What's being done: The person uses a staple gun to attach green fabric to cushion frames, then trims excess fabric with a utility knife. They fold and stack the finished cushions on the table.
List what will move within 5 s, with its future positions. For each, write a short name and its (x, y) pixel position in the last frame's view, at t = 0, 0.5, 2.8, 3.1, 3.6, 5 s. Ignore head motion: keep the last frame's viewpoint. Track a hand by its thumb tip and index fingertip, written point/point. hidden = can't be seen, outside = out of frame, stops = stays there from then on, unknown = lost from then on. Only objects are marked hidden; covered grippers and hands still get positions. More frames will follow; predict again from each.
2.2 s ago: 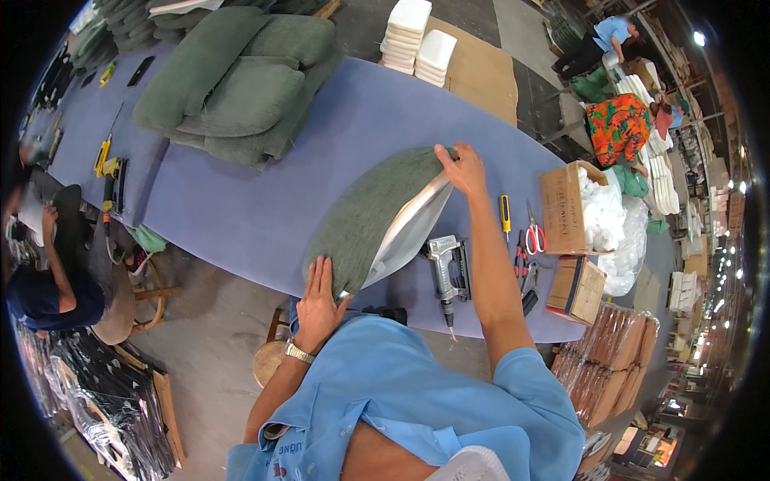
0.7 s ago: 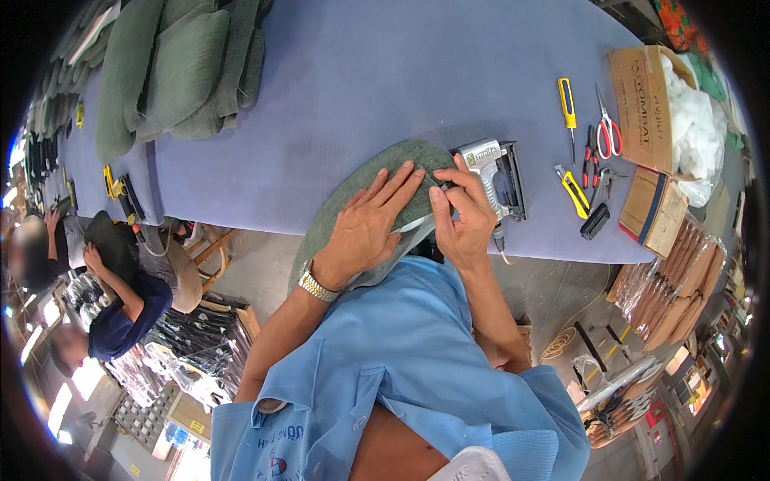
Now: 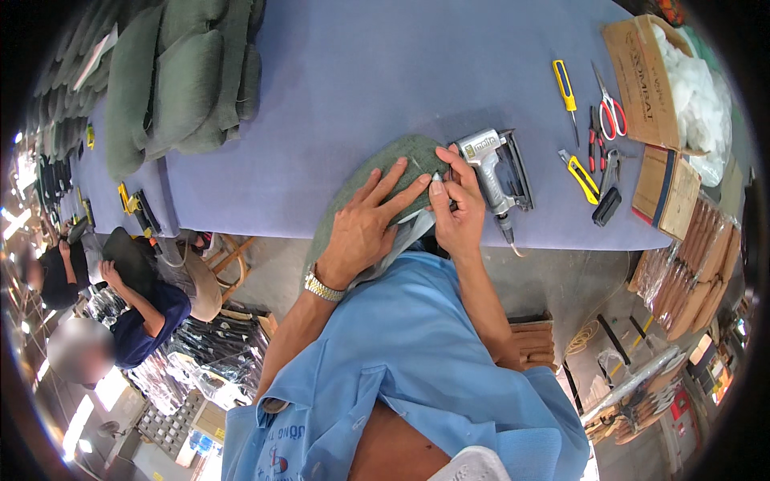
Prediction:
green fabric-covered cushion: (367, 214) (367, 230) (363, 219) (363, 204) (364, 213) (373, 211)
silver pneumatic staple gun: (493, 168) (493, 168) (470, 223) (471, 218) (468, 214) (470, 210)
left hand: (387, 226)/(423, 177) (424, 182)/(415, 137) (417, 193)/(418, 143) (417, 196)/(418, 140) (419, 191)/(413, 134) (417, 186)/(431, 141)
right hand: (432, 184)/(430, 197) (432, 178)/(427, 186) (461, 238)/(464, 188) (454, 227)/(458, 180) (452, 225)/(455, 178) (456, 221)/(459, 177)

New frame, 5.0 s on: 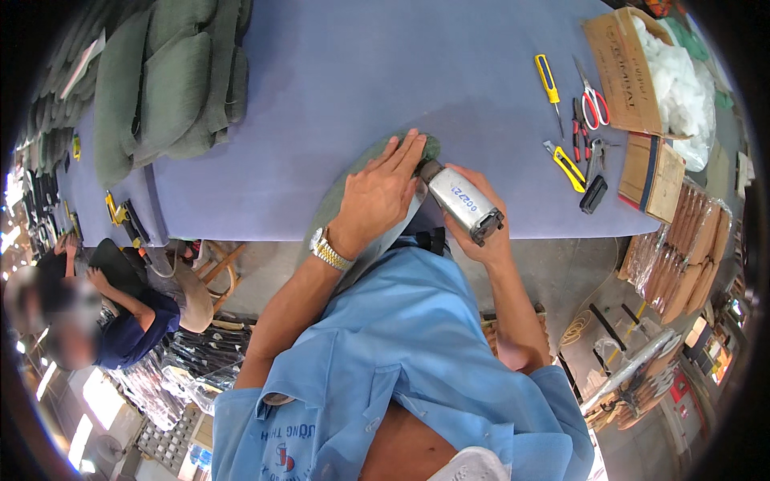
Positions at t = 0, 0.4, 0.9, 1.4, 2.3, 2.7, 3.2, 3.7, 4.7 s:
green fabric-covered cushion: (365, 207) (357, 217) (361, 237) (374, 233) (376, 218) (382, 215) (369, 206) (374, 203) (364, 203)
silver pneumatic staple gun: (461, 201) (469, 202) (496, 150) (496, 172) (496, 172) (496, 172) (496, 172) (488, 164) (472, 219)
left hand: (407, 180)/(419, 135) (417, 182)/(407, 135) (407, 220)/(372, 171) (301, 266)/(301, 261) (388, 160)/(378, 128) (421, 147)/(422, 125) (428, 191)/(416, 139) (424, 190)/(409, 142) (415, 194)/(414, 141)
right hand: (447, 212)/(449, 169) (454, 215)/(462, 175) (490, 157)/(502, 133) (456, 167)/(450, 151) (433, 190)/(447, 200) (437, 179)/(441, 186) (435, 178)/(430, 180) (477, 177)/(496, 151) (458, 235)/(467, 188)

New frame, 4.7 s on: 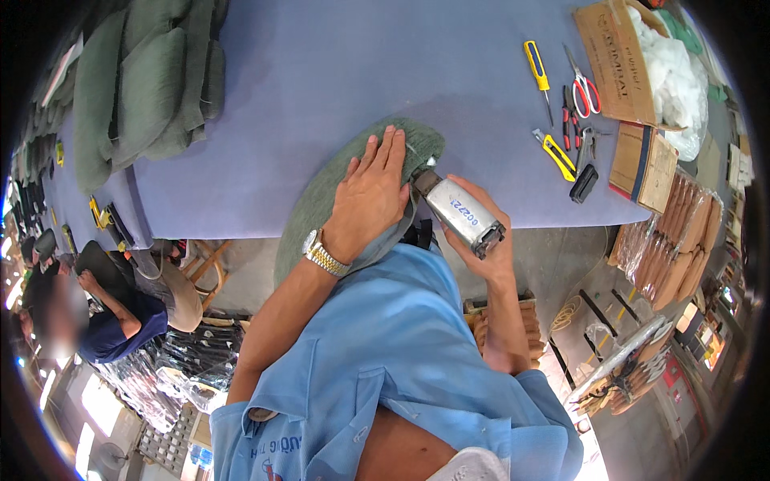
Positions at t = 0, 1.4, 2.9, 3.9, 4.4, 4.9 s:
silver pneumatic staple gun: (460, 213) (456, 230) (459, 214) (451, 217) (447, 216) (445, 222)
right hand: (446, 229)/(454, 180) (447, 243)/(456, 192) (442, 222)/(447, 181) (431, 228)/(442, 184) (429, 228)/(436, 182) (425, 236)/(430, 190)

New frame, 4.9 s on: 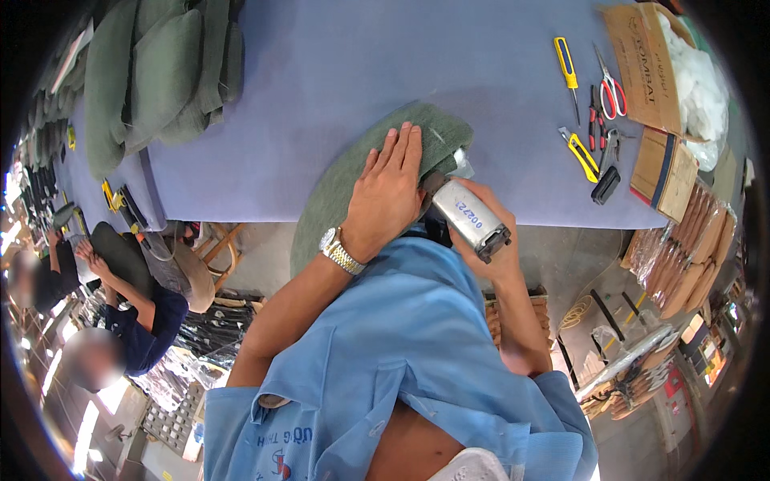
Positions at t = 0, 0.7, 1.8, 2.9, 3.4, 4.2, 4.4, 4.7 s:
green fabric-covered cushion: (367, 183) (367, 183) (398, 173) stops
silver pneumatic staple gun: (469, 216) (460, 226) (504, 177) (497, 191) (495, 194) (481, 213) (479, 214) (479, 206)
left hand: (415, 188)/(413, 130) (409, 187)/(407, 131) (425, 125)/(426, 101) (434, 168)/(423, 110) (434, 170)/(427, 112) (420, 173)/(407, 114) (427, 176)/(412, 116) (438, 184)/(437, 107)
right hand: (448, 229)/(455, 183) (445, 235)/(449, 191) (479, 191)/(489, 158) (474, 203)/(483, 160) (472, 207)/(480, 165) (460, 224)/(469, 179) (461, 227)/(464, 182) (460, 220)/(463, 177)

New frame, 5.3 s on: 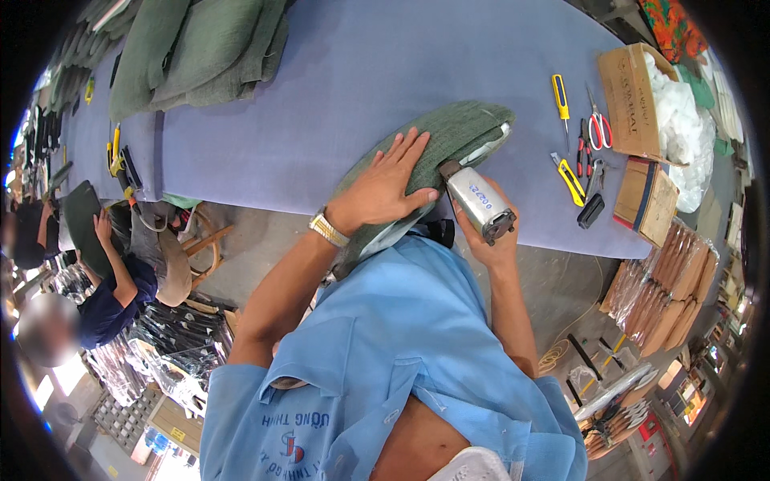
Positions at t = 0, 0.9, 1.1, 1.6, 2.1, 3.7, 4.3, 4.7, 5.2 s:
green fabric-covered cushion: (411, 166) (410, 162) (409, 161) (414, 162) (400, 177) (398, 157) (394, 165) (393, 161) (392, 168)
silver pneumatic staple gun: (479, 202) (470, 212) (468, 215) (465, 219) (467, 209) (454, 199) (453, 216) (451, 214) (437, 210)
left hand: (431, 184)/(421, 134) (414, 189)/(409, 134) (413, 192)/(412, 135) (414, 192)/(414, 137) (417, 185)/(424, 132) (400, 190)/(382, 136) (402, 198)/(385, 144) (400, 199)/(385, 136) (392, 207)/(373, 147)
right hand: (458, 210)/(468, 176) (452, 224)/(461, 181) (451, 228)/(458, 184) (447, 232)/(456, 189) (445, 222)/(452, 189) (437, 215)/(439, 173) (437, 234)/(435, 190) (433, 233)/(431, 190) (423, 221)/(422, 186)

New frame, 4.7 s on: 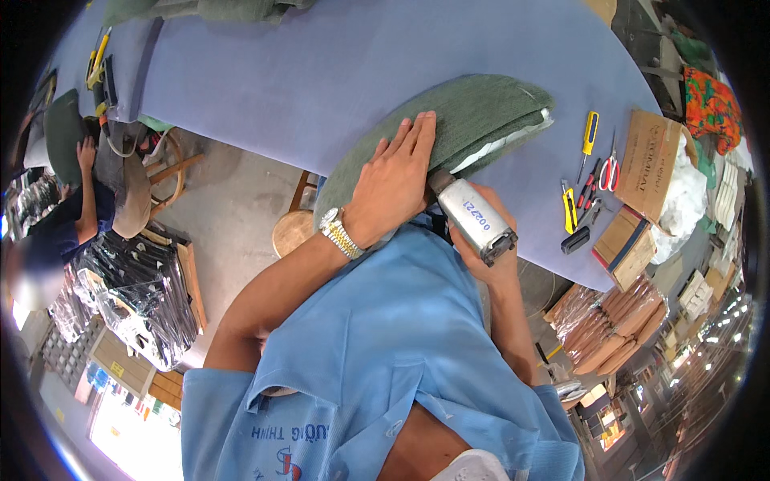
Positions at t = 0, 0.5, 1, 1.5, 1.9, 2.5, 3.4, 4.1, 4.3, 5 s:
green fabric-covered cushion: (427, 142) (423, 149) (428, 144) (426, 143) (426, 146) (423, 146) (459, 137) (478, 129) (480, 129) (468, 127)
silver pneumatic staple gun: (474, 218) (462, 210) (455, 224) (452, 223) (451, 224) (445, 227) (487, 193) (472, 202) (466, 214) (466, 225)
left hand: (421, 183)/(430, 115) (412, 191)/(406, 119) (400, 191)/(398, 127) (403, 189)/(399, 126) (401, 190)/(402, 127) (399, 188)/(404, 123) (435, 131)/(438, 96) (429, 173)/(424, 113) (422, 176)/(422, 115) (418, 180)/(423, 117)
right hand: (450, 230)/(461, 188) (444, 216)/(455, 181) (439, 229)/(451, 189) (434, 229)/(448, 189) (427, 232)/(441, 192) (426, 236)/(434, 197) (461, 203)/(478, 171) (456, 208)/(477, 170) (448, 225)/(469, 178) (444, 232)/(465, 186)

